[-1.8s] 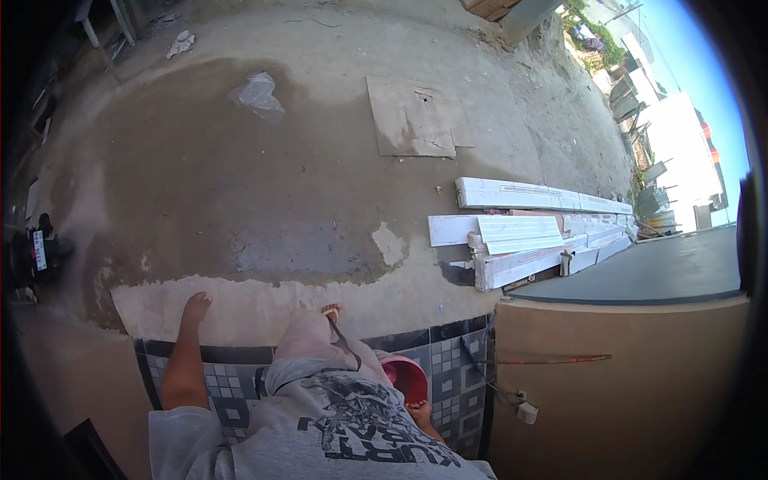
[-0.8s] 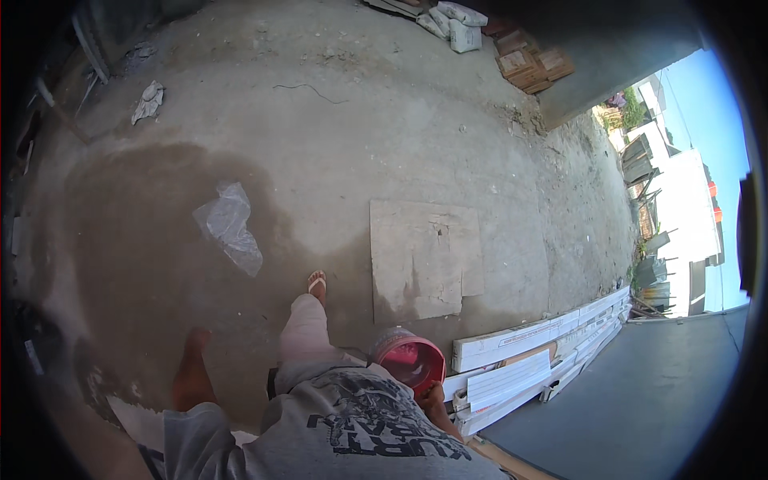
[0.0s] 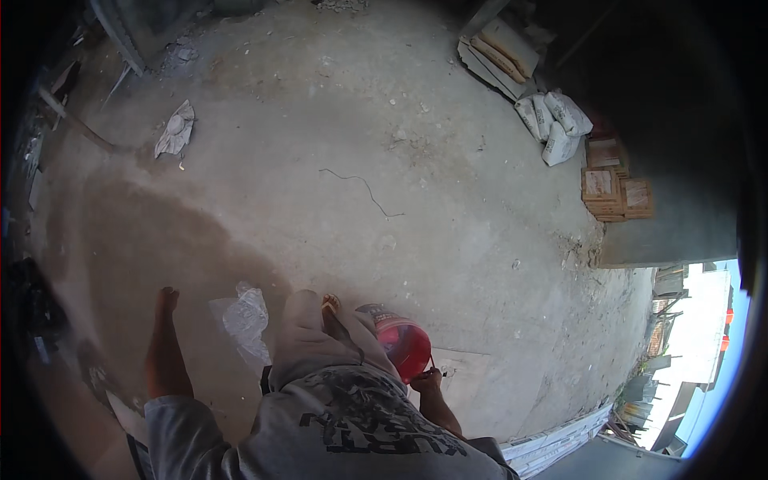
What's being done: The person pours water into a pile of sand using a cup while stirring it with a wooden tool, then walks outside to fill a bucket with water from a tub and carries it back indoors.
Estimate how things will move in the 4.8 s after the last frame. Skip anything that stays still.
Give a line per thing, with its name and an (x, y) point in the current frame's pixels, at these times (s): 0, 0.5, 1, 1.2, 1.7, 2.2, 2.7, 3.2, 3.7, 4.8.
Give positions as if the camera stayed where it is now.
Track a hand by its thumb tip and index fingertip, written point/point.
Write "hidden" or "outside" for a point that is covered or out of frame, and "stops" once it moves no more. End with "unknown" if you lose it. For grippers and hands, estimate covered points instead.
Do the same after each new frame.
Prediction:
red plastic bucket: (400, 344) (432, 223) (449, 107) (448, 73) (444, 21) (443, 3) outside outside outside outside
left hand: (182, 288)/(177, 285) (223, 156)/(218, 163) (332, 10)/(326, 11) (327, 10)/(321, 11) outside outside outside outside outside outside
right hand: (432, 364)/(433, 369) (458, 244)/(460, 246) (470, 126)/(474, 125) (472, 92)/(476, 91) (466, 34)/(470, 32) (455, 13)/(456, 11) outside outside outside outside

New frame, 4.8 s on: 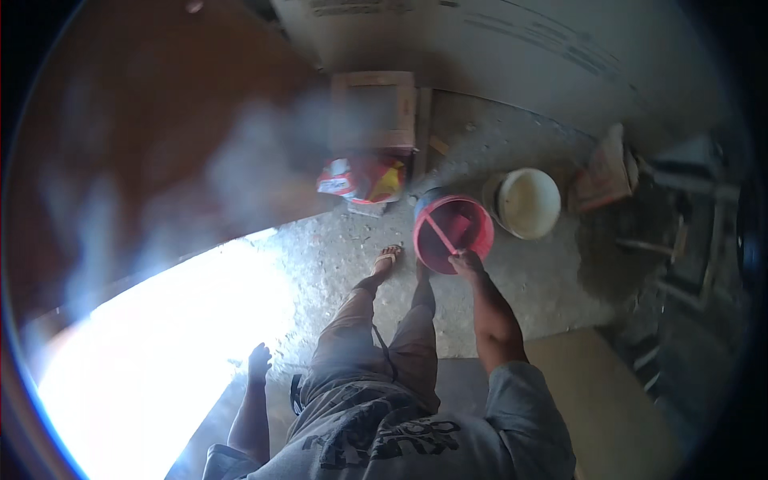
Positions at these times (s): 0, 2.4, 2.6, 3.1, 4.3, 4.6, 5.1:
red plastic bucket: (452, 232) (428, 258) stops
left hand: (266, 347)/(264, 341) (340, 357)/(343, 356) unknown
right hand: (450, 256)/(453, 253) (308, 456)/(277, 450) unknown

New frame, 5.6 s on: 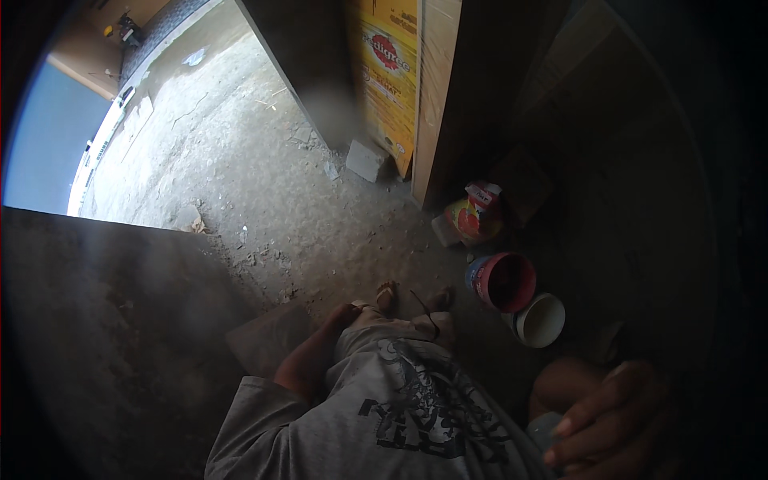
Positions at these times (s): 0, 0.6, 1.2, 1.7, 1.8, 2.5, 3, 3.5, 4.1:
left hand: (359, 306)/(356, 308) (358, 306)/(355, 306) (359, 306)/(356, 306) (354, 302)/(351, 304) (350, 305)/(348, 308) (357, 306)/(353, 312) (354, 315)/(353, 312) (349, 325)/(351, 322) (337, 349)/(356, 332)

